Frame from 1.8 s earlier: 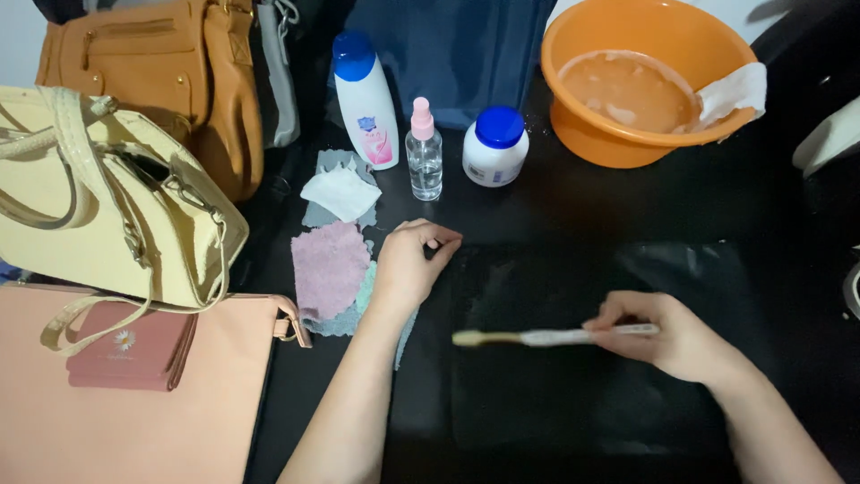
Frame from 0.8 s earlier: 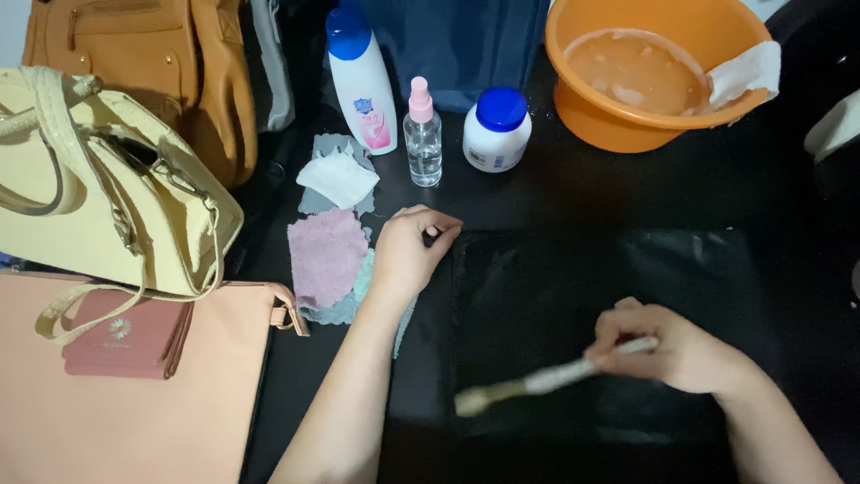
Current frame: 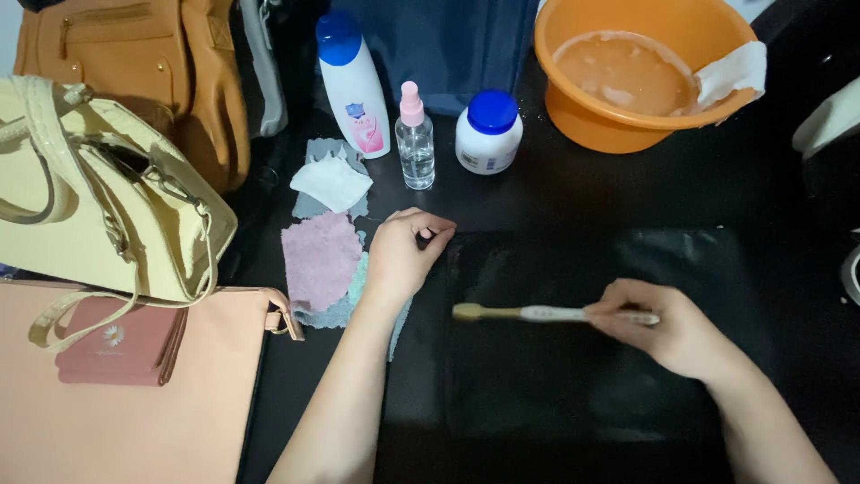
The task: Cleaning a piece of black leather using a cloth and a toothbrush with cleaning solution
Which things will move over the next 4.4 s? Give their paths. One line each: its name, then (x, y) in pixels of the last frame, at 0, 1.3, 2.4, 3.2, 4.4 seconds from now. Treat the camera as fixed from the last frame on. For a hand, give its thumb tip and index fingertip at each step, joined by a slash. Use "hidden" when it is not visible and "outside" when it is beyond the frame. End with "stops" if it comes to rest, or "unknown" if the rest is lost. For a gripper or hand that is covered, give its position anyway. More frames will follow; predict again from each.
white toothbrush with yellowish head: (554, 315) (575, 299) (606, 285) (578, 307) (551, 376)
right hand: (598, 335)/(601, 342) (619, 309)/(620, 312) (648, 296)/(650, 304) (624, 311)/(629, 316) (585, 349)/(588, 354)

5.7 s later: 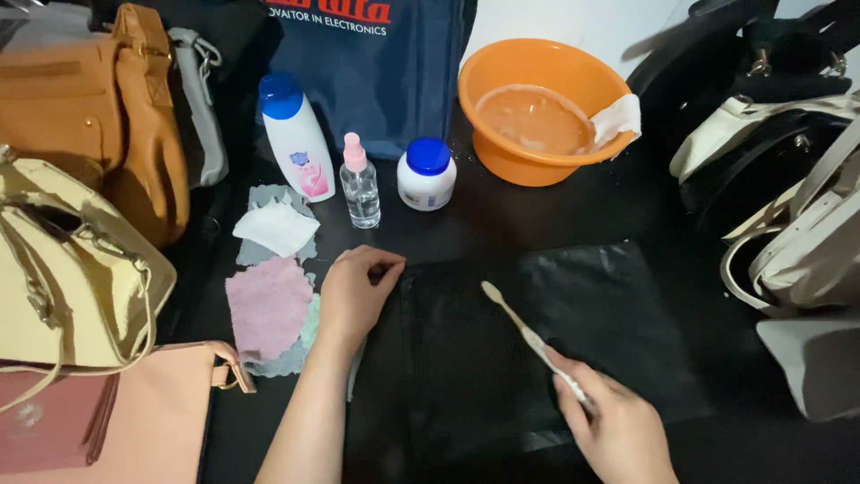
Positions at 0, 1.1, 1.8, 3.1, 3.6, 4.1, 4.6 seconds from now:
white toothbrush with yellowish head: (540, 347) (535, 337) (501, 322) (522, 351) (515, 328) (507, 363) (507, 370)
right hand: (555, 399)/(548, 373) (559, 378)/(552, 356) (531, 365)/(521, 333) (553, 388)/(537, 365) (549, 352)/(529, 340) (536, 359)/(517, 348) (539, 371)/(518, 366)

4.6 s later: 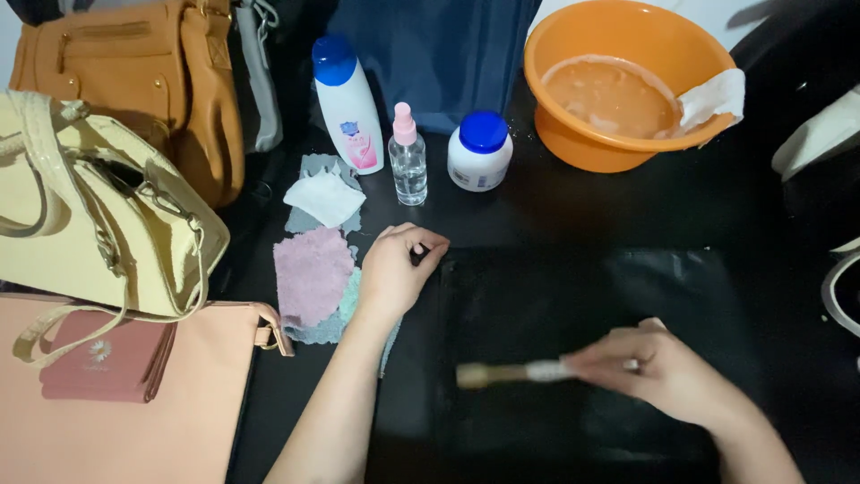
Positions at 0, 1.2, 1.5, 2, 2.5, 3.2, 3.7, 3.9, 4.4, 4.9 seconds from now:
white toothbrush with yellowish head: (548, 371) (530, 399) (528, 369) (531, 409) (540, 395) (569, 410) (565, 400) (542, 321) (519, 288) (546, 369)
right hand: (584, 378)/(561, 369) (562, 394)/(543, 386) (565, 385)/(543, 375) (564, 405)/(545, 401) (575, 404)/(554, 399) (610, 403)/(590, 390) (607, 398)/(584, 384) (572, 339)/(557, 319) (543, 290)/(535, 277) (583, 407)/(572, 377)

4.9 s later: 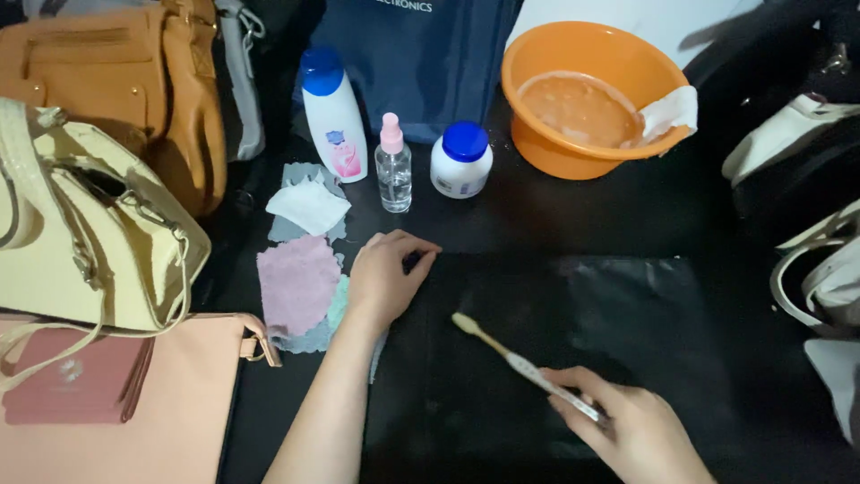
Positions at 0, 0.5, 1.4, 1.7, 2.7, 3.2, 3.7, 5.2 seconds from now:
white toothbrush with yellowish head: (528, 368) (536, 377) (573, 336) (556, 361) (544, 451) (561, 479) outside (587, 460)
black leather piece: (572, 356) (571, 356) (568, 357) (571, 356) (572, 355) (577, 354) (568, 311) (571, 325)
right hand: (564, 402)/(553, 374) (571, 408)/(565, 387) (597, 387)/(588, 371) (595, 398)/(578, 369) (593, 469)/(569, 435) outside outside outside

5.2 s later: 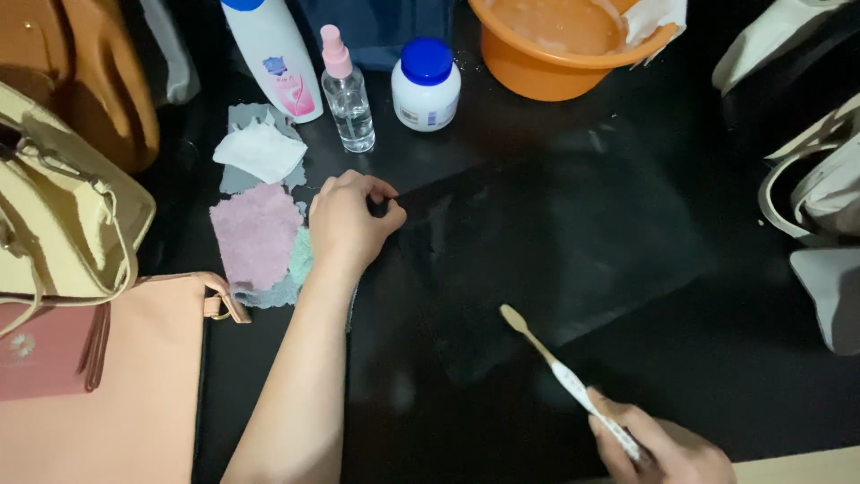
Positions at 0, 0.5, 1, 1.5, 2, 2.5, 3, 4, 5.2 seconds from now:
white toothbrush with yellowish head: (570, 382) (539, 424) (566, 376) (516, 313) (553, 226) (624, 192) (593, 204) (608, 204) (568, 238)
left hand: (393, 205)/(395, 199) (394, 204)/(396, 198) (394, 205)/(397, 198) (394, 195)/(403, 191) (395, 194)/(404, 190) (398, 194)/(403, 191) (399, 195)/(400, 191) (395, 193)/(405, 190) (390, 187)/(401, 184)
right hand: (590, 434)/(589, 417) (571, 458)/(567, 453) (599, 409)/(591, 403) (564, 341)/(551, 305) (571, 267)/(572, 247) (626, 238)/(630, 226) (628, 238)/(625, 226) (617, 252)/(622, 239) (588, 283)/(581, 273)

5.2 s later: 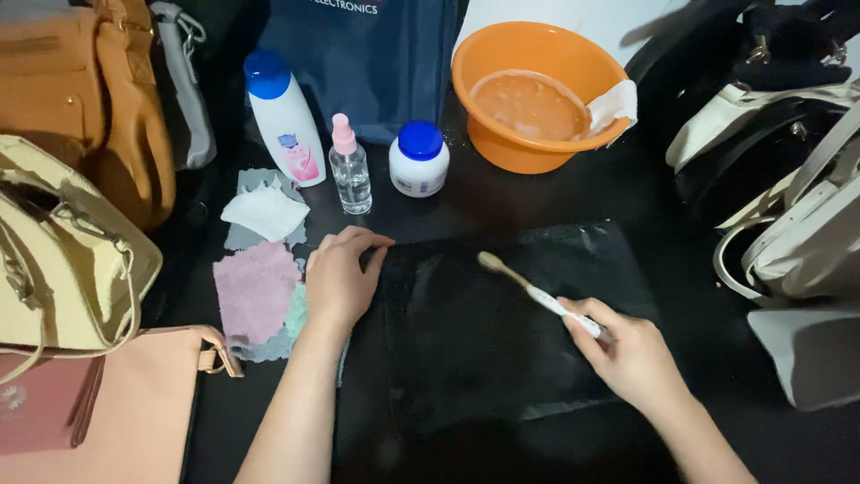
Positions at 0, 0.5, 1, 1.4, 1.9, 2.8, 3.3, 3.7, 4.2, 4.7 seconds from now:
white toothbrush with yellowish head: (544, 298) (541, 319) (517, 361) (542, 318) (592, 109) (648, 96) (610, 230) (546, 360) (526, 360) (524, 332)
black leather piece: (521, 323) (521, 324) (523, 325) (516, 316) (496, 325) (504, 328) (502, 328) (528, 321) stops
right hand: (564, 341)/(557, 331) (576, 346)/(568, 325) (560, 371)/(544, 354) (580, 324)/(570, 316) (601, 112)/(596, 115) (655, 86)/(656, 72) (630, 278)/(623, 238) (591, 388)/(570, 357) (577, 388)/(565, 377) (564, 368)/(547, 334)

